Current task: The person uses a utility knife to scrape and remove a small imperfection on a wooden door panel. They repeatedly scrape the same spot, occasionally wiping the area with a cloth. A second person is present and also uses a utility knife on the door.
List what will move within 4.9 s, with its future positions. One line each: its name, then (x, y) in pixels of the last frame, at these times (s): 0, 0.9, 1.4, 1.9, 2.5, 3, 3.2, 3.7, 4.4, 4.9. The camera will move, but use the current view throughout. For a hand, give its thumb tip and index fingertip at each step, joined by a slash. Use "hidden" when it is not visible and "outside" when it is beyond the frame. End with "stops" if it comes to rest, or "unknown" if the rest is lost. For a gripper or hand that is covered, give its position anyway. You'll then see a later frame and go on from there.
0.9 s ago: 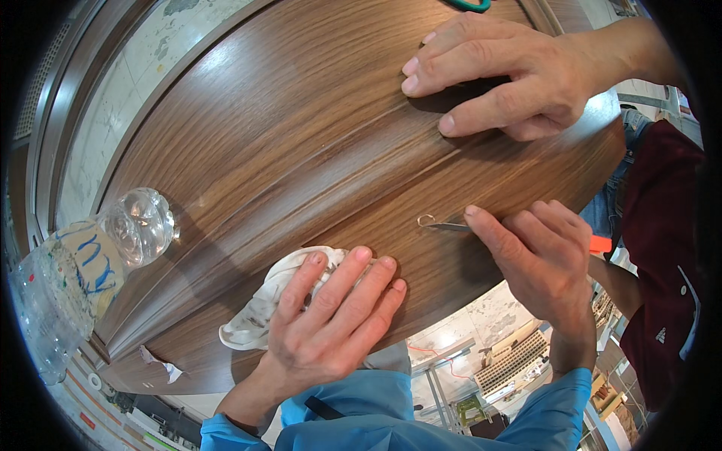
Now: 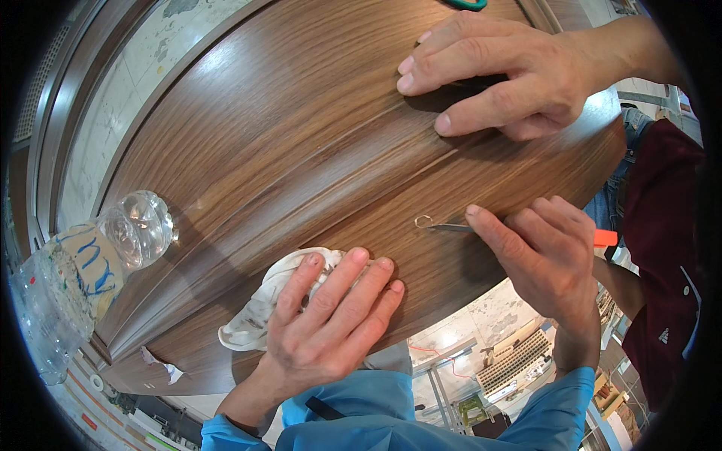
utility knife with orange handle: (519, 231) (547, 247) (543, 256) (530, 256) (540, 325) (504, 319) (487, 319) (496, 346) (483, 292) (489, 272)
white cloth: (288, 299) (321, 303) (339, 314) (328, 315) (289, 320) (279, 328) (263, 332) (327, 309) (278, 277) (310, 247)
left hand: (385, 303)/(391, 294) (393, 289)/(379, 241) (424, 312)/(418, 269) (400, 302)/(405, 242) (360, 311)/(388, 250) (339, 323)/(358, 293) (320, 313)/(331, 295) (421, 341)/(428, 274) (349, 277)/(358, 231) (386, 262)/(383, 208)
right hand: (502, 251)/(477, 209) (528, 250)/(535, 216) (527, 258)/(531, 230) (519, 265)/(516, 233) (517, 320)/(527, 303) (483, 319)/(490, 302) (461, 317)/(466, 305) (477, 345)/(493, 334) (456, 287)/(471, 269) (460, 269)/(474, 239)

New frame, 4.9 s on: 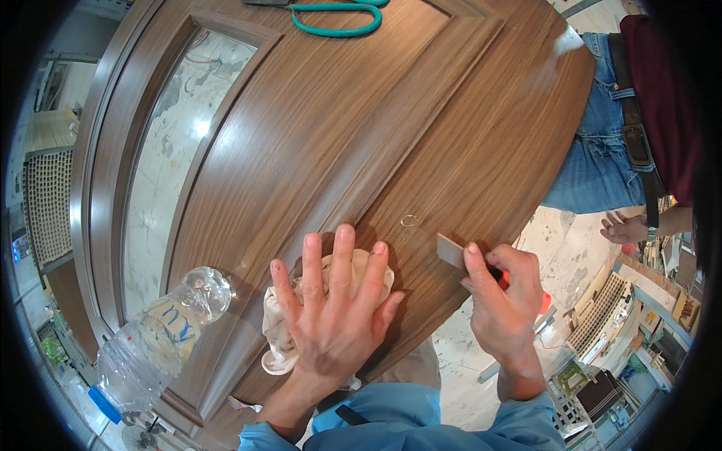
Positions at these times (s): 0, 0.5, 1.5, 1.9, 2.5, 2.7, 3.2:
utility knife with orange handle: (494, 271) (486, 251) (494, 233) (493, 232) (494, 235) (520, 235) (666, 324)
white cloth: (318, 304) (316, 311) (316, 311) (316, 311) (316, 318) (328, 315) (313, 351)
left hand: (397, 291)/(378, 249) (387, 294)/(376, 259) (391, 305)/(371, 267) (388, 304)/(375, 271) (394, 309)/(374, 270) (429, 312)/(397, 251) (396, 310)/(381, 261)
right hand: (469, 275)/(465, 248) (463, 268)/(439, 237) (464, 250)/(439, 233) (462, 250)/(436, 233) (471, 248)/(445, 221) (505, 240)/(495, 210) (658, 316)/(673, 284)

